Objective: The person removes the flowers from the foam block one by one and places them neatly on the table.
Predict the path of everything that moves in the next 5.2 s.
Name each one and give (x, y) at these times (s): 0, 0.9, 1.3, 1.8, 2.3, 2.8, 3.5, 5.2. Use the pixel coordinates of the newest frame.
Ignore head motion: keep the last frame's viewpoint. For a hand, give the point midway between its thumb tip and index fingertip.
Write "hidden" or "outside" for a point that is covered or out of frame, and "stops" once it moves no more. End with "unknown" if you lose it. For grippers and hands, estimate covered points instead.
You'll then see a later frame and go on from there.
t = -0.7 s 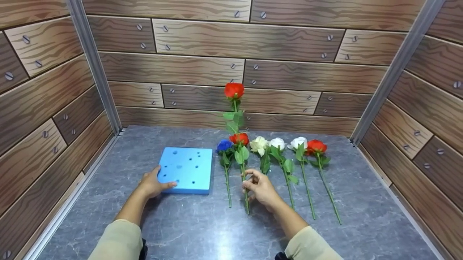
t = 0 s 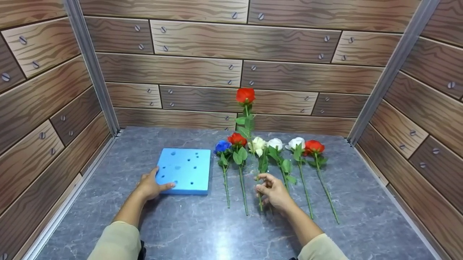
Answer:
red rose with long green stem: (250, 134) (273, 140) (287, 144) (299, 149) (318, 155) (340, 158) (341, 168) hidden
right hand: (262, 185) (283, 189) (295, 191) (309, 194) (325, 198) (346, 200) (356, 205) unknown

